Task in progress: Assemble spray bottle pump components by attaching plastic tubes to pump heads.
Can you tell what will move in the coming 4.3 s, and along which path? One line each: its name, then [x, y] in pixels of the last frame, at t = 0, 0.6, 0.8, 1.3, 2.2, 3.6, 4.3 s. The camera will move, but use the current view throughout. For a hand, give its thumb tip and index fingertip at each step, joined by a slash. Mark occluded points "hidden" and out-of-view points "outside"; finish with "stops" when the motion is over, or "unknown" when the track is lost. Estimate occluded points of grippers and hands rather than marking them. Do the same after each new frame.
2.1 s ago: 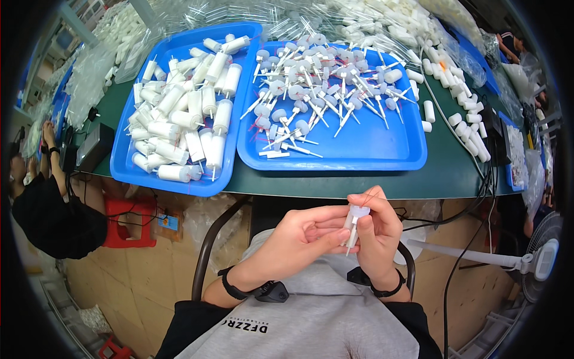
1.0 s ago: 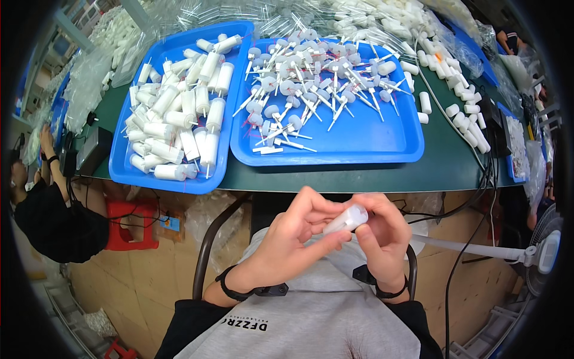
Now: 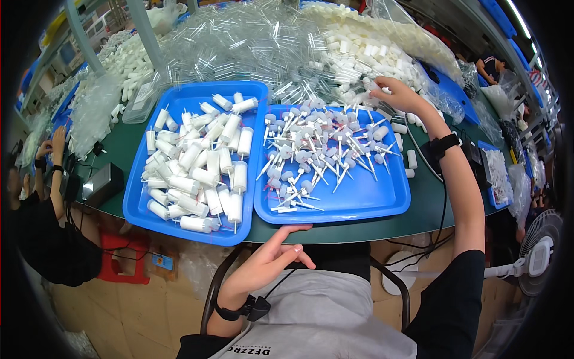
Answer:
white pump head with grey cap: [377, 91] [359, 283] [359, 280] [378, 269] [365, 282] [337, 271] [332, 258]
clear plastic tube: hidden [331, 257] [329, 258] [340, 270] [351, 288] [334, 275] [331, 262]
left hand: [300, 248]/[309, 228] [328, 261]/[337, 227] [329, 266]/[338, 241] [337, 278]/[348, 257] [356, 295]/[356, 282] [337, 250]/[357, 255] [334, 258]/[336, 266]
right hand: [373, 93]/[375, 88] [354, 293]/[345, 274] [348, 298]/[340, 278] [368, 279]/[376, 258] [355, 292]/[355, 276] [333, 276]/[346, 260] [321, 269]/[323, 248]

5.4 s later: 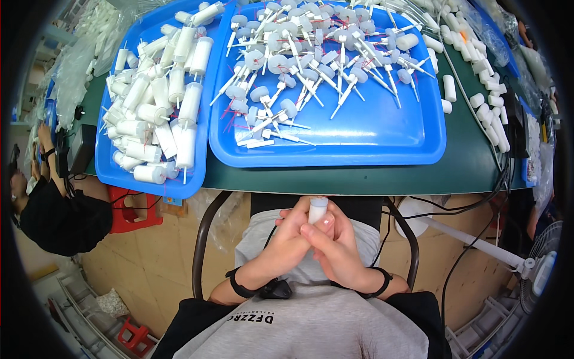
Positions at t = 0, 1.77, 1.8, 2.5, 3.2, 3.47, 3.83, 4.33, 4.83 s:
white pump head with grey cap: [317, 210] [319, 208] [320, 210] [318, 200] [319, 201] [317, 201] [318, 209] [306, 280] [309, 297]
clear plastic tube: [317, 215] [320, 213] [320, 215] hidden hidden hidden hidden [305, 290] [303, 302]
left hand: [325, 213]/[331, 207] [303, 212]/[309, 196] [309, 217]/[314, 197] [321, 202]/[325, 205] [323, 206]/[325, 209] [317, 204]/[322, 214] [317, 212]/[319, 212] [269, 266]/[335, 290] [280, 285]/[315, 308]
right hand: [303, 226]/[302, 203] [302, 223]/[300, 206] [301, 225]/[300, 207] [304, 209]/[300, 200] [305, 206]/[298, 204] [302, 207]/[296, 203] [303, 212]/[297, 206] [290, 323]/[339, 239] [313, 318]/[322, 270]

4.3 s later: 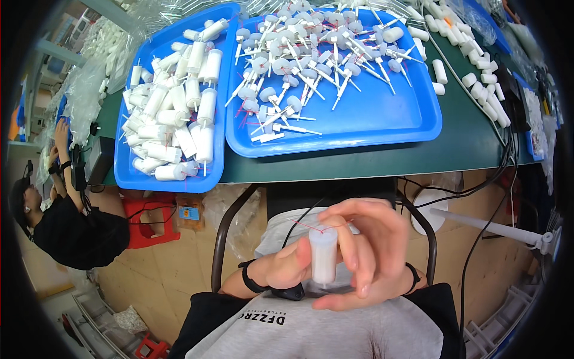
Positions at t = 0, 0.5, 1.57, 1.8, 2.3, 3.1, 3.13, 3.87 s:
white pump head with grey cap: [323, 254] [326, 270] [236, 165] hidden hidden hidden hidden hidden
clear plastic tube: [323, 264] [322, 276] [229, 171] hidden hidden hidden hidden hidden
blue plastic tray: [176, 101] [176, 101] [176, 101] [176, 101] [176, 101] [182, 114] [182, 116] [195, 128]
pile of assembled white pump parts: [173, 105] [173, 105] [173, 105] [173, 105] [173, 105] [174, 111] [176, 112] [190, 125]
clear plastic bag: [231, 211] [231, 211] [231, 211] [231, 211] [231, 211] [218, 213] [216, 214] [209, 220]
left hand: [287, 238]/[352, 265] [298, 253]/[334, 287] [246, 183]/[259, 188] [118, 128]/[117, 108] [138, 218]/[151, 215] [192, 226]/[199, 227] [187, 221]/[195, 222] [198, 235]/[196, 235]
right hand: [310, 305]/[350, 208] [333, 297]/[337, 236] [336, 225]/[330, 201] [325, 239]/[313, 227] [236, 186]/[225, 179] [235, 159]/[248, 187] [242, 159]/[255, 190] [247, 175]/[246, 158]

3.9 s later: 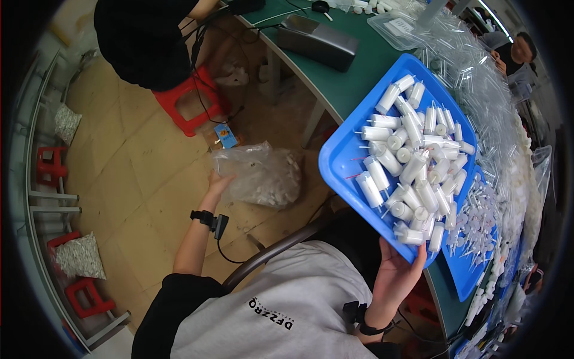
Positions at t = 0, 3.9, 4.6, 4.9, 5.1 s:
blue plastic tray: [405, 162] [343, 180] [258, 188] [271, 172] [291, 160]
pile of assembled white pump parts: [415, 163] [361, 182] [268, 183] [280, 165] [299, 153]
clear plastic bag: [260, 175] hidden hidden hidden [224, 181]
left hand: [234, 170]/[229, 166] [411, 81]/[418, 57] [276, 175]/[274, 163] [243, 172]/[248, 169] [218, 146]/[226, 150]
right hand: [424, 246]/[415, 226] [413, 296]/[405, 264] [359, 225]/[343, 203] [353, 190]/[337, 180] [367, 180]/[351, 176]

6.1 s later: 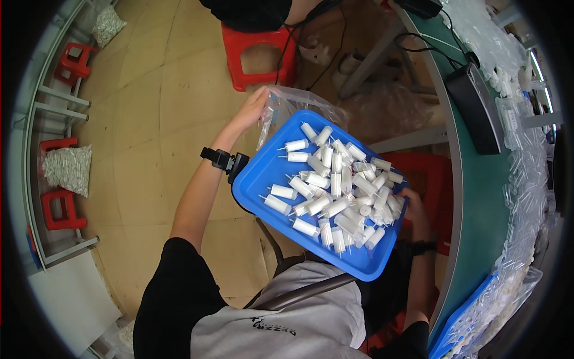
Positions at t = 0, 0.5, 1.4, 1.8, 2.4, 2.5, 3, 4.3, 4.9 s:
blue plastic tray: [323, 193] [332, 186] [338, 184] [330, 188] [324, 182] [328, 182] [348, 190] [361, 232] [440, 255]
pile of assembled white pump parts: [336, 190] [342, 181] [332, 171] [315, 165] [305, 162] [305, 161] [292, 162] [291, 176] [308, 165]
clear plastic bag: [291, 106] [298, 112] [303, 139] [309, 152] [305, 161] [306, 162] [294, 158] [276, 163] [282, 148]
left hand: [268, 88]/[278, 93] [276, 94]/[287, 100] [288, 116]/[300, 123] [297, 126]/[310, 131] [286, 130]/[300, 134] [285, 129]/[299, 133] [267, 120]/[280, 123] [232, 124]/[226, 116] [321, 157]/[317, 153]
right hand: [400, 194]/[388, 186] [396, 192]/[385, 186] [388, 177]/[378, 174] [365, 170]/[358, 172] [345, 159]/[354, 168] [348, 158]/[356, 167] [396, 176]/[390, 175] [409, 309]/[431, 300] outside

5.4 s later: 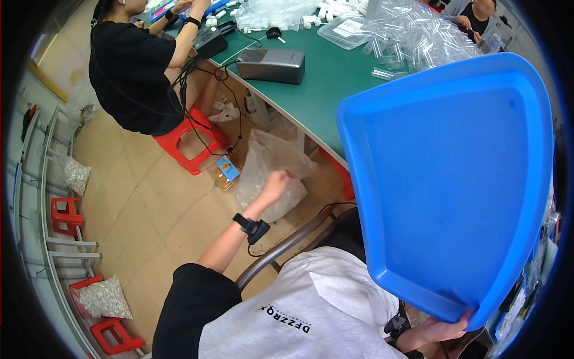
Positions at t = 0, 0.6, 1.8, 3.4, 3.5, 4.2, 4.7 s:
blue plastic tray: [448, 188] [366, 185] [391, 126] stops
clear plastic bag: [271, 175] hidden hidden [300, 222] stops
black cable: [256, 255] hidden hidden hidden hidden [403, 305] [335, 320]
left hand: [287, 178]/[293, 178] [261, 214]/[278, 205] [397, 217]/[418, 198] [356, 191]/[365, 185] [343, 191]/[353, 186] [325, 195]/[323, 194] [231, 257]/[238, 244]
right hand: [472, 310]/[480, 298] [439, 285]/[439, 268] [367, 281]/[361, 259] [436, 262]/[433, 256] [438, 262]/[435, 257] [426, 308]/[410, 315] unknown

